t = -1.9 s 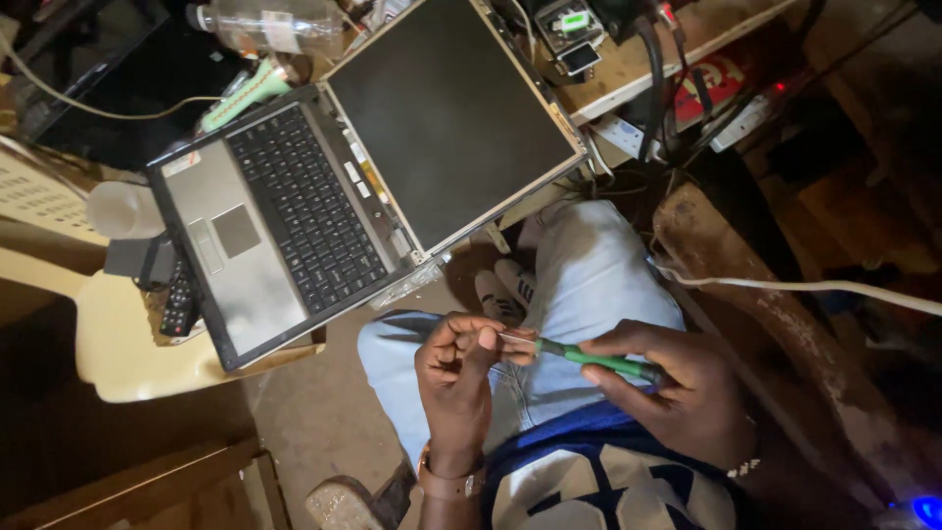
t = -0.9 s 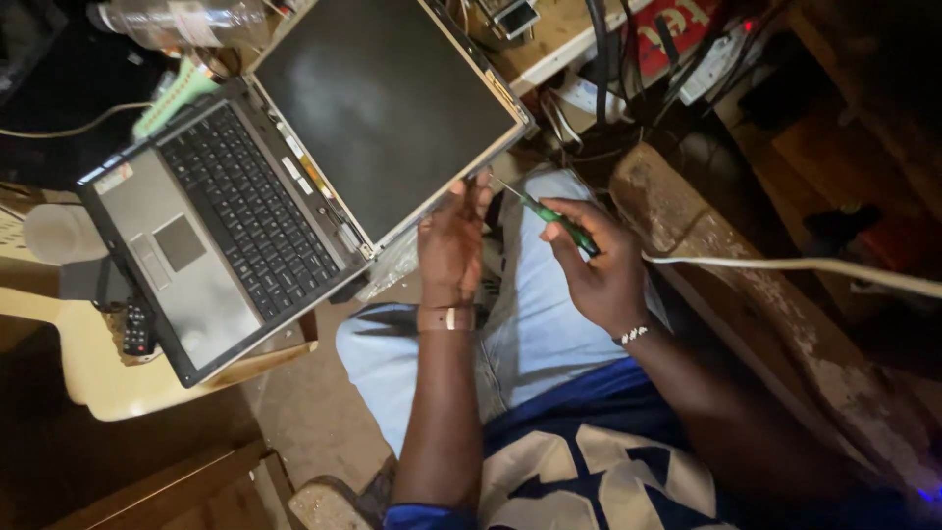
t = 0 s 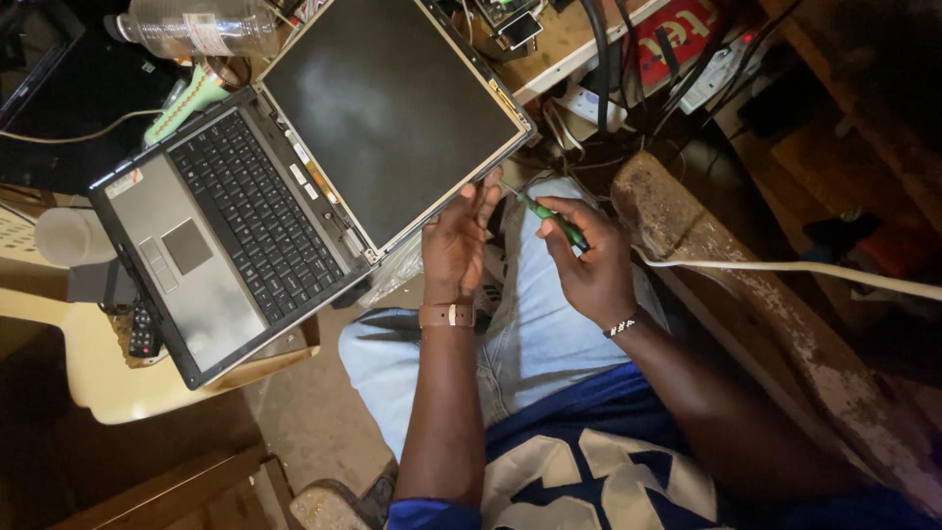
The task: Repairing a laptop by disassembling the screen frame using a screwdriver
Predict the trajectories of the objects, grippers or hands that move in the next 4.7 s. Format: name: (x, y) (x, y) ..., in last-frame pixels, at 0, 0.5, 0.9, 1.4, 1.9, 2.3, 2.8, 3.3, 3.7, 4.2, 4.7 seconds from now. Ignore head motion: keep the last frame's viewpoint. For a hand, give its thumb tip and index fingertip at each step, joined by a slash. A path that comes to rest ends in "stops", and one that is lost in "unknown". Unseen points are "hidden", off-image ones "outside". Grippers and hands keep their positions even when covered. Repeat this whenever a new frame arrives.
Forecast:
green screwdriver: (545, 213) (536, 209) (533, 207) (527, 207) (522, 206) (519, 212) (514, 213) (507, 208) (522, 218) (515, 217) (505, 203)
right hand: (551, 218)/(541, 200) (539, 212)/(529, 195) (537, 212)/(525, 195) (534, 211)/(521, 194) (527, 208)/(516, 192) (522, 215)/(513, 202) (517, 216)/(509, 200) (513, 212)/(506, 202) (517, 218)/(511, 205) (519, 225)/(511, 207) (517, 210)/(511, 201)

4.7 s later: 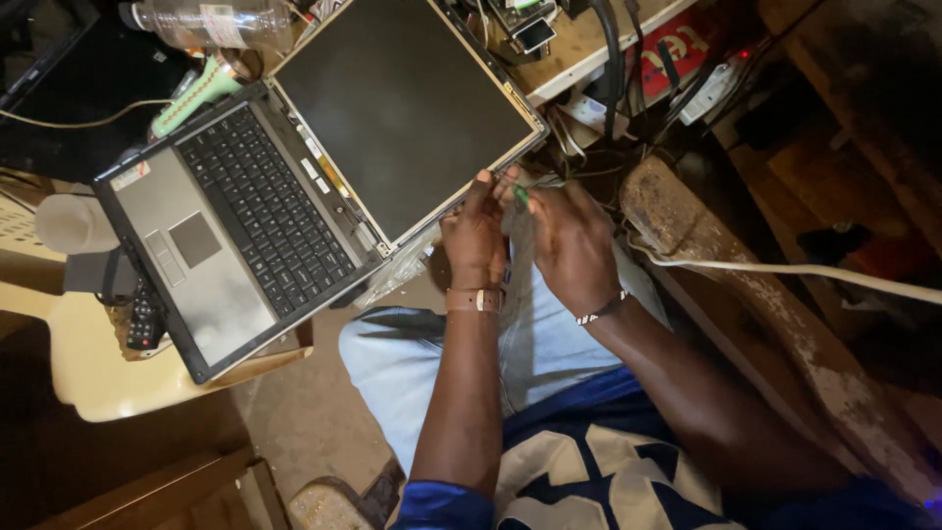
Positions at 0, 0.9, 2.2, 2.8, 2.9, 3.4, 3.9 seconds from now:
right hand: (535, 204)/(529, 195) (524, 219)/(515, 201) (520, 212)/(521, 181) (534, 208)/(519, 185) (533, 207)/(520, 187) (534, 209)/(536, 192) (545, 198)/(540, 217)

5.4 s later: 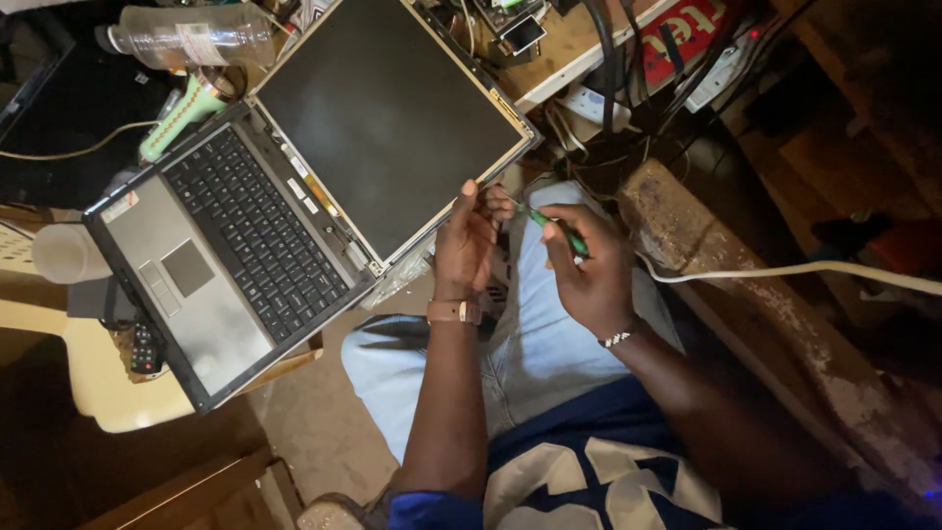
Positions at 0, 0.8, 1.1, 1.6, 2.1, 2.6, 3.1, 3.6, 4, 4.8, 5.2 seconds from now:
green screwdriver: (548, 224) (564, 268) (550, 207) (556, 107) outside hidden hidden hidden hidden hidden hidden
yellow and black screwdriver: hidden hidden hidden hidden outside (442, 38) (563, 222) (557, 208) (553, 209) stops
left hand: (475, 185)/(499, 182) (475, 239)/(488, 244) (430, 179)/(453, 204) outside outside (450, 112)/(408, 127) (481, 203)/(492, 188) (493, 193)/(494, 183) (495, 198)/(491, 180) (469, 190)/(481, 187) (478, 186)/(492, 185)
right hand: (553, 225)/(541, 213) (550, 270)/(544, 251) (551, 210)/(539, 207) (561, 114)/(555, 98) outside outside/(467, 19) (567, 227)/(555, 207) (559, 216)/(549, 197) (561, 223)/(547, 200) (551, 225)/(537, 201) (551, 211)/(541, 196)

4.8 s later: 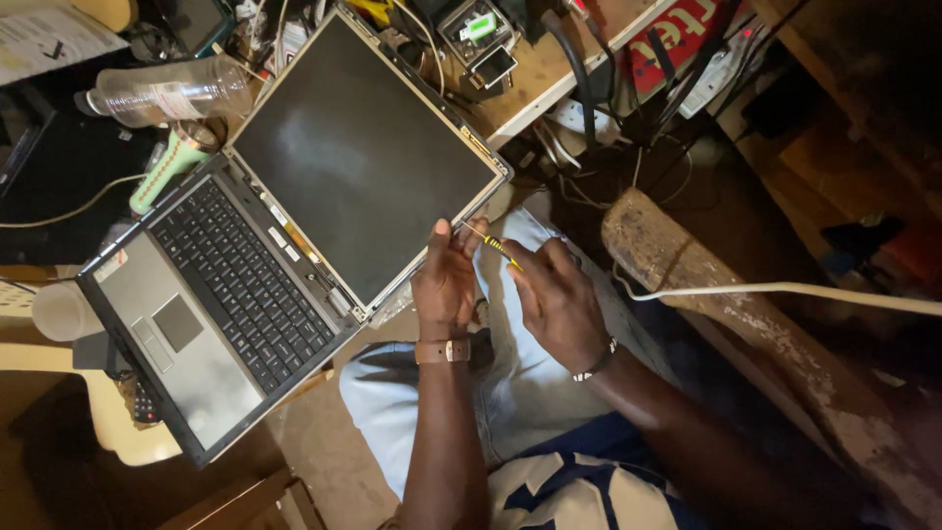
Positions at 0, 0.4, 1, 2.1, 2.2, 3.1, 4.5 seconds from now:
yellow and black screwdriver: (506, 255) (510, 254) (508, 255) (537, 310) (540, 317) (516, 321) (478, 511)
white plastic cup: (63, 311) (63, 311) (63, 311) (63, 311) (63, 311) (1, 342) (474, 495)
left hand: (441, 229)/(451, 226) (446, 228)/(460, 227) (443, 226)/(454, 225) (343, 453)/(383, 383) (157, 454)/(215, 419) (58, 347)/outside outside/(437, 454)
right hand: (515, 270)/(499, 247) (512, 259)/(502, 243) (517, 257)/(505, 252) (524, 325)/(522, 310) (524, 328)/(523, 314) (512, 339)/(492, 315) (459, 527)/(467, 503)

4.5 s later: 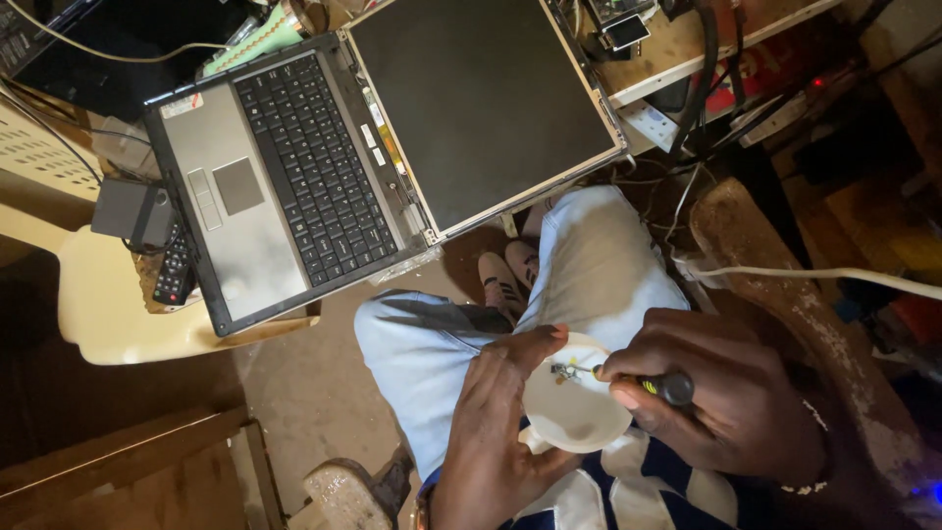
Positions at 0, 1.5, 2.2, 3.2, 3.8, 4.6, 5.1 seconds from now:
yellow and black screwdriver: (633, 381) (637, 161) (644, 202) (708, 279) (725, 277) (693, 272) (701, 206)
white plastic cup: (577, 393) (321, 124) stops
left hand: (599, 433)/(563, 340) (459, 197)/(492, 165) (516, 238)/(528, 230) (577, 242)/(587, 234) (599, 237)/(610, 223) (564, 222)/(605, 213) (607, 171)/(601, 181)
right hand: (620, 389)/(609, 379) (691, 130)/(643, 164) (691, 181)/(645, 195) (707, 287)/(701, 268) (726, 282)/(714, 265) (697, 279)/(687, 260) (705, 215)/(700, 189)

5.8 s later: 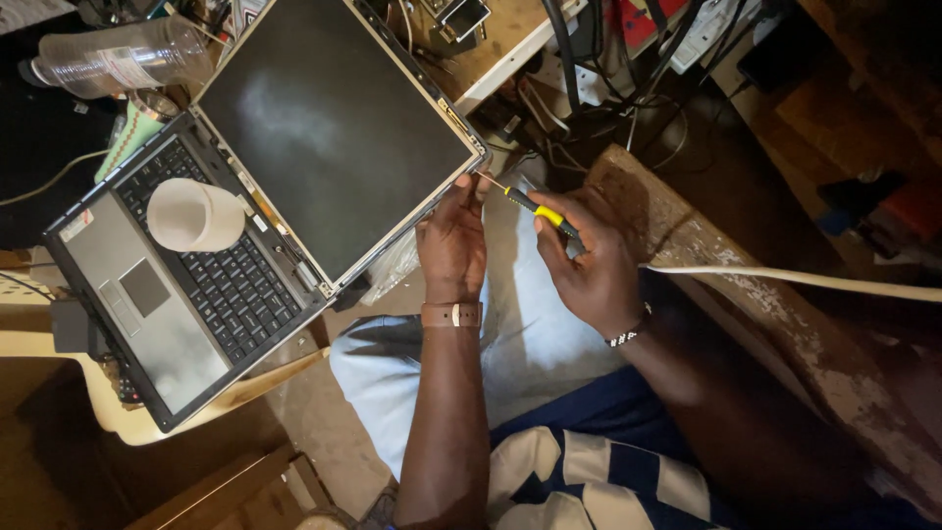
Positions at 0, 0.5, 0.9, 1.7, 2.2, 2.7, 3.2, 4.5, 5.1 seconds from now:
yellow and black screwdriver: (539, 209) (541, 204) (538, 202) (530, 200) (530, 199) (532, 189) (532, 173) (514, 138) (511, 134)
right hand: (541, 216)/(532, 195) (543, 214)/(534, 188) (539, 210)/(531, 186) (534, 207)/(524, 182) (534, 209)/(517, 185) (534, 201)/(514, 185) (546, 187)/(513, 172) (556, 134)/(505, 126) (553, 130)/(497, 124)

